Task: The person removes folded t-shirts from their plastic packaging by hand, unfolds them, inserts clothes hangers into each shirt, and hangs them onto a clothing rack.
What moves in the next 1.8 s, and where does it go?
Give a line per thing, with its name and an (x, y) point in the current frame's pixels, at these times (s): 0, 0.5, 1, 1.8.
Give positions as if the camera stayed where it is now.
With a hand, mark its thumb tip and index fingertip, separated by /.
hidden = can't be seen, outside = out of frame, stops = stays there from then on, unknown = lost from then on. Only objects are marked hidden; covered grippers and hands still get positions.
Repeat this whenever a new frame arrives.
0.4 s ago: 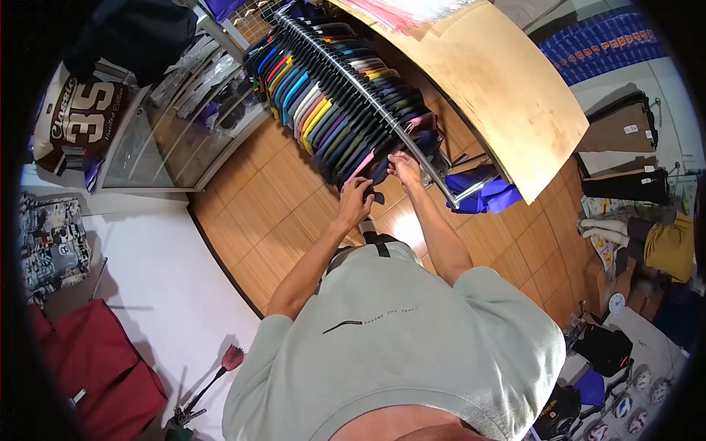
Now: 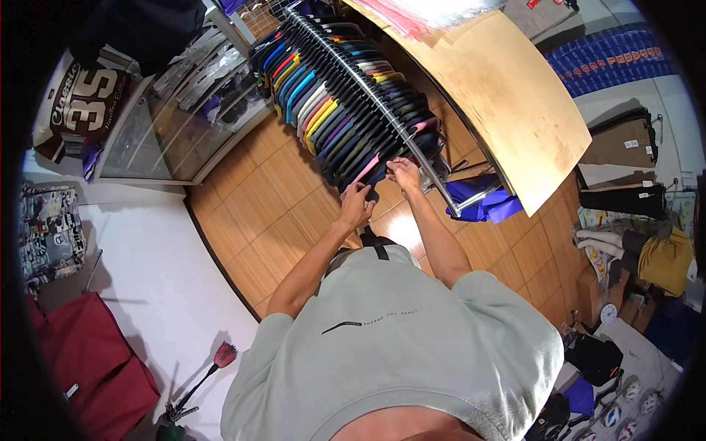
left hand: (374, 203)/(369, 186) (341, 218)/(336, 214) (325, 289)/(327, 298) (336, 324)/(342, 323)
right hand: (386, 161)/(391, 161) (399, 201)/(400, 203) (401, 246)/(404, 251) (354, 254)/(359, 253)

